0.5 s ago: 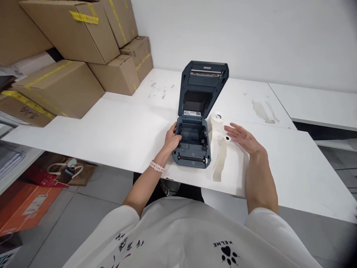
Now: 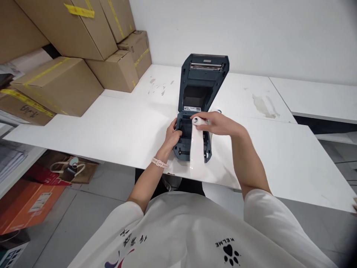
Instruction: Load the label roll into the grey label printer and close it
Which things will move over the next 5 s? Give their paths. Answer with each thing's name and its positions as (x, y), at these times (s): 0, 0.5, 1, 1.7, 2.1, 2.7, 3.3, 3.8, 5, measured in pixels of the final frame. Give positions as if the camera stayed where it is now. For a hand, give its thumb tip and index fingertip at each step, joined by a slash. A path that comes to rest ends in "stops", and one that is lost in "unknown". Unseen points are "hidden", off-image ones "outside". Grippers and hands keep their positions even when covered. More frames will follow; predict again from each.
grey label printer: (196, 113) (196, 111) (196, 110) (196, 112) (196, 130) (194, 133) (194, 133) (195, 133) (196, 112)
narrow white label roll: (197, 122) (188, 132) (190, 133) (190, 133) (190, 133) hidden hidden hidden (191, 135)
left hand: (181, 135)/(179, 117) (184, 133)/(179, 117) (185, 131)/(178, 117) (192, 161)/(173, 141) (175, 148)/(171, 138) (186, 145)/(175, 133) (192, 160)/(193, 173) (167, 153)/(175, 169) (179, 134)/(178, 118)
right hand: (197, 128)/(191, 121) (193, 148)/(186, 142) (188, 158)/(182, 150) (245, 58)/(238, 49) (235, 119)/(214, 112) (206, 144)/(205, 136) (200, 149)/(196, 141) (201, 156)/(208, 138) (191, 137)/(183, 134)

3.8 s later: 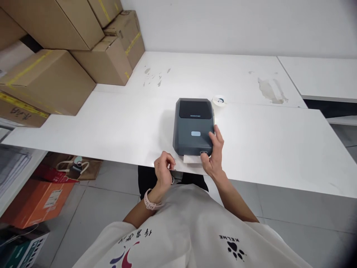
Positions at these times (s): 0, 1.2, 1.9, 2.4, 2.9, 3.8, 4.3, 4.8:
grey label printer: (194, 127) (195, 102) (194, 102) (194, 104) (195, 99) (194, 101) (195, 100) (196, 120)
wide white label roll: (219, 103) (219, 103) (219, 103) (204, 111) (190, 118) (191, 121) stops
narrow white label roll: hidden (191, 129) (225, 121) hidden hidden (225, 121) stops
left hand: (165, 150)/(175, 166) (178, 128)/(176, 110) (178, 127)/(176, 110) (178, 128)/(176, 111) (178, 127)/(176, 111) (180, 125)/(176, 110) (187, 144)/(173, 129) (170, 141)/(166, 130)
right hand: (202, 151)/(209, 131) (190, 131)/(182, 128) (227, 123)/(229, 111) unknown

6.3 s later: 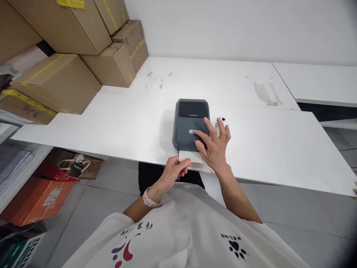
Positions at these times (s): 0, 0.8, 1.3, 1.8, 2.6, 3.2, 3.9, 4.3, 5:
grey label printer: (192, 125) (193, 125) (195, 115) (194, 102) (194, 104) (194, 102) stops
wide white label roll: (191, 119) (191, 119) (191, 119) (191, 119) (232, 90) (215, 102) stops
narrow white label roll: (222, 121) (222, 121) (222, 121) (222, 121) (222, 121) (222, 121) (196, 112) (189, 126) (189, 126)
left hand: (192, 156)/(190, 166) (174, 146)/(171, 133) (174, 117)/(172, 104) (181, 125)/(179, 110) (180, 125)/(178, 110) (179, 126)/(179, 111) (180, 125)/(181, 111) (180, 126)/(180, 112) (187, 122)/(180, 109)
right hand: (196, 138)/(194, 131) (201, 145)/(203, 132) (208, 110)/(231, 84) (191, 97)/(192, 86) (224, 102)/(226, 80) (225, 112)/(226, 99) (194, 118)/(189, 110) (191, 127)/(186, 125) (185, 139)/(183, 138)

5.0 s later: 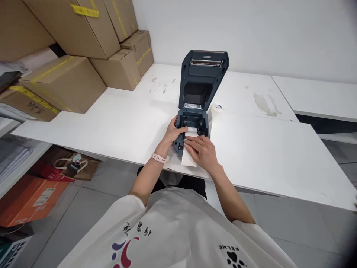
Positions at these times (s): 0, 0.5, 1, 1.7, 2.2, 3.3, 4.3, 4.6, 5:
grey label printer: (196, 107) (196, 108) (195, 109) (193, 130) (194, 128) (196, 118) (197, 107) stops
left hand: (189, 128)/(182, 115) (190, 132)/(181, 119) (192, 141)/(176, 125) (189, 136)/(179, 122) (190, 159)/(187, 173) (185, 127)/(180, 116) (183, 130)/(180, 111) stops
right hand: (186, 145)/(184, 143) (199, 141)/(195, 141) (249, 52)/(213, 61) (205, 142)/(196, 137) (206, 145)/(198, 136) (225, 89)/(237, 62) (195, 106)/(194, 98) (194, 112)/(190, 110) (188, 130)/(187, 129)

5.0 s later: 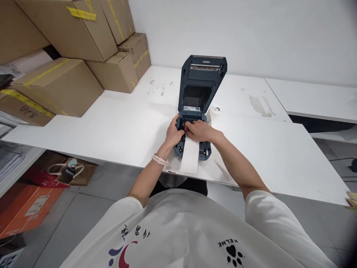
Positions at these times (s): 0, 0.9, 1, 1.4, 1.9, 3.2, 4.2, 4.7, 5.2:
grey label printer: (196, 109) (195, 111) (195, 111) (195, 112) (196, 111) (196, 111) (196, 110) (196, 110) (196, 132)
wide white label roll: (215, 112) (215, 112) (215, 112) (217, 112) hidden (192, 127) stops
narrow white label roll: (191, 132) (231, 133) stops
left hand: (182, 133)/(180, 113) (182, 133)/(179, 114) (182, 133)/(179, 114) (182, 133)/(175, 115) (181, 133)/(175, 115) (182, 132)/(179, 116) (187, 135)/(180, 123) (188, 146)/(177, 131) (177, 137)/(172, 127)
right hand: (188, 132)/(187, 131) (232, 137)/(229, 128) (232, 137)/(228, 127) (213, 118)/(214, 109) unknown

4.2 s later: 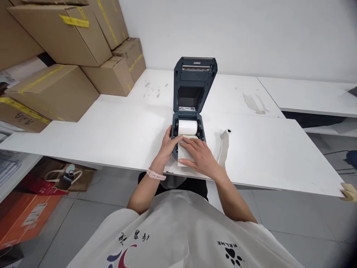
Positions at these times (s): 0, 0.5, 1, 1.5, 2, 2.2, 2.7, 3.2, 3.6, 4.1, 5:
grey label printer: (190, 110) (190, 110) (191, 131) (190, 131) (190, 132) (190, 132) (190, 132) (193, 130) (192, 112) stops
wide white label roll: (187, 127) (187, 127) (187, 127) (187, 127) (187, 127) (187, 127) (187, 127) (187, 127) (187, 127) (187, 127) (223, 107)
left hand: (183, 135)/(176, 124) (184, 146)/(173, 131) (172, 137)/(168, 128) (179, 141)/(175, 132) (180, 160)/(179, 170) (183, 160)/(178, 171) (172, 149)/(169, 139) (170, 139)/(171, 127) (180, 132)/(174, 115) (178, 133)/(176, 117) (178, 134)/(176, 118)
right hand: (180, 157)/(180, 144) (231, 46)/(198, 68) (202, 138)/(205, 123) (199, 145)/(207, 130) (200, 143)/(205, 131) (198, 141)/(208, 127) (194, 137)/(208, 120) (214, 139)/(215, 122) (207, 82)/(226, 62) (188, 98)/(192, 84) (217, 115)/(220, 100)

